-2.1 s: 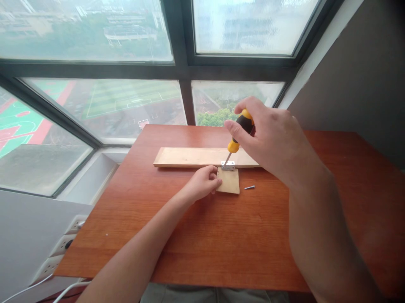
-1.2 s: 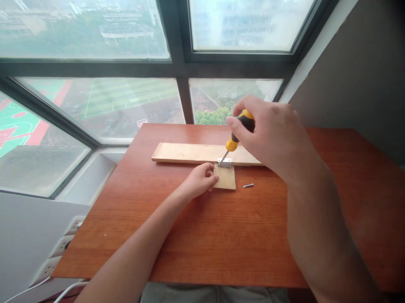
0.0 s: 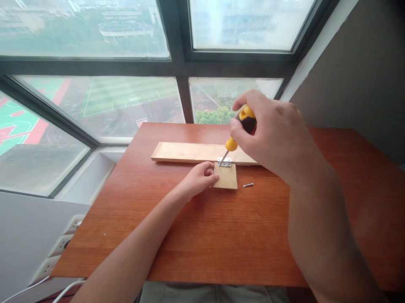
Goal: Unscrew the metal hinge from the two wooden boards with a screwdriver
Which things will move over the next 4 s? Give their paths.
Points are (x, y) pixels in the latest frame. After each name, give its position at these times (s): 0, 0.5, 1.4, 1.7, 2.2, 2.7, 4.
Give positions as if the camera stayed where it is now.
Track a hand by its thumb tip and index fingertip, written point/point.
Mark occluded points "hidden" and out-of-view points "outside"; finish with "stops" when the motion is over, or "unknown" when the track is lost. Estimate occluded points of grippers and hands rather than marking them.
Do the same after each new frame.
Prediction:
left hand: (223, 176)/(219, 173) (224, 176)/(221, 172) (219, 173)/(218, 167) (220, 174)/(221, 168) (220, 174)/(222, 166) stops
right hand: (237, 121)/(233, 113) (240, 122)/(232, 110) (236, 122)/(230, 109) (236, 123)/(231, 111) (229, 119)/(235, 110) (233, 119)/(232, 111) (232, 120)/(230, 110)

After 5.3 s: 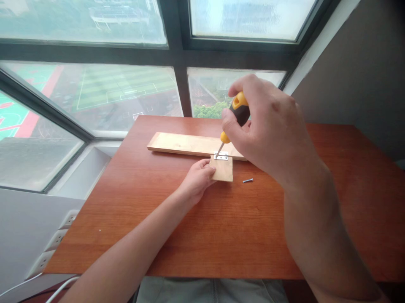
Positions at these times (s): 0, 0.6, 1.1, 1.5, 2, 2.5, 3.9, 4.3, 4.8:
right hand: (230, 112)/(228, 99) (235, 112)/(229, 100) (235, 116)/(226, 94) (237, 114)/(232, 99) (241, 113)/(229, 101) (234, 113)/(224, 101) (227, 108)/(224, 92) (229, 108)/(227, 98) (235, 109)/(226, 102)

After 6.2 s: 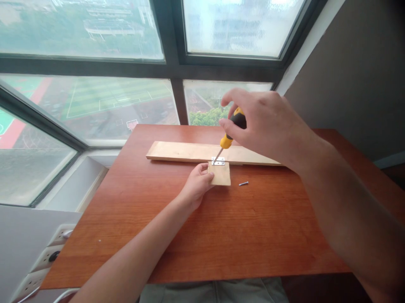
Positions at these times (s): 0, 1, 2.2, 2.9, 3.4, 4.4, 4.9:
yellow and black screwdriver: (231, 133) (228, 132) (227, 128) (225, 127) (226, 128) (237, 135) hidden
right hand: (225, 122)/(221, 108) (234, 129)/(215, 110) (230, 118)/(221, 109) (223, 116)/(222, 109) (222, 116)/(220, 106) (226, 132)/(215, 126) (212, 160)/(219, 162)

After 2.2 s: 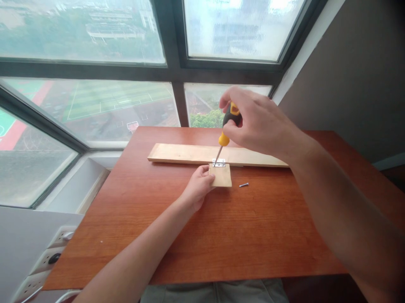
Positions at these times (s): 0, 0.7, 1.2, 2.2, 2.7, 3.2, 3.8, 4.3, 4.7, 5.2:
yellow and black screwdriver: (228, 130) (226, 130) (226, 130) (237, 137) hidden hidden hidden hidden hidden (243, 169)
silver screw: (215, 165) (215, 164) (214, 165) (215, 165) (215, 164) (215, 164) (214, 163) (214, 163) (215, 163) (231, 172)
right hand: (231, 121)/(222, 112) (224, 119)/(223, 112) (223, 119)/(221, 110) (226, 134)/(216, 128) (213, 161)/(219, 164) (220, 161)/(218, 165) (217, 159)/(215, 163) (217, 162)/(213, 164) (217, 160)/(216, 163) (235, 167)/(235, 172)

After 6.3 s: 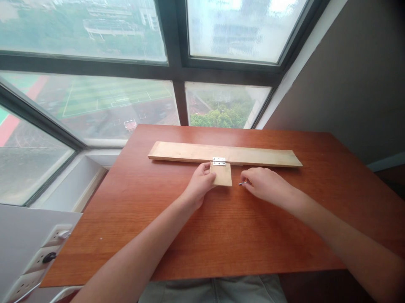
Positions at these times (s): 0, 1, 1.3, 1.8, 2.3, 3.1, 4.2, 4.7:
yellow and black screwdriver: hidden (257, 133) (241, 132) (243, 131) (242, 130) (249, 133) (244, 134) (246, 131)
small square wooden board: (221, 174) (221, 174) (221, 176) (211, 182) stops
long wooden board with metal hinge: (223, 154) (223, 154) (223, 154) (223, 154) (224, 154) (230, 158) (231, 157) (230, 154)
left hand: (220, 176)/(217, 165) (219, 176)/(217, 165) (219, 174)/(216, 169) (203, 172)/(205, 171) (203, 165)/(209, 156) (214, 174)/(217, 161) (212, 167)/(217, 159) (211, 163)/(217, 158)
right hand: (247, 183)/(247, 186) (257, 101)/(248, 93) (240, 104)/(233, 99) (241, 103)/(235, 98) (240, 103)/(235, 99) (253, 102)/(246, 98) (246, 107)/(241, 102) (247, 108)/(248, 97)

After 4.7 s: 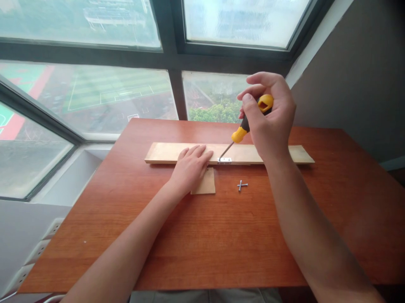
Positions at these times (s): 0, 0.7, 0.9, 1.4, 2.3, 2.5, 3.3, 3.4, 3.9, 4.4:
yellow and black screwdriver: (245, 126) (240, 122) (238, 123) (239, 123) (239, 123) (238, 124) (234, 128) stops
left hand: (208, 162)/(214, 156) (213, 161)/(212, 147) (215, 163)/(212, 147) (214, 165)/(210, 161) (216, 179)/(220, 183) (203, 157)/(203, 159) (210, 163)/(205, 147) stops
right hand: (247, 99)/(248, 85) (228, 116)/(238, 86) (223, 115)/(236, 87) (230, 113)/(236, 87) (232, 112)/(234, 87) (230, 112)/(233, 87) (226, 118)/(227, 94) (225, 118)/(226, 95) (230, 107)/(236, 97) (235, 108)/(231, 91)

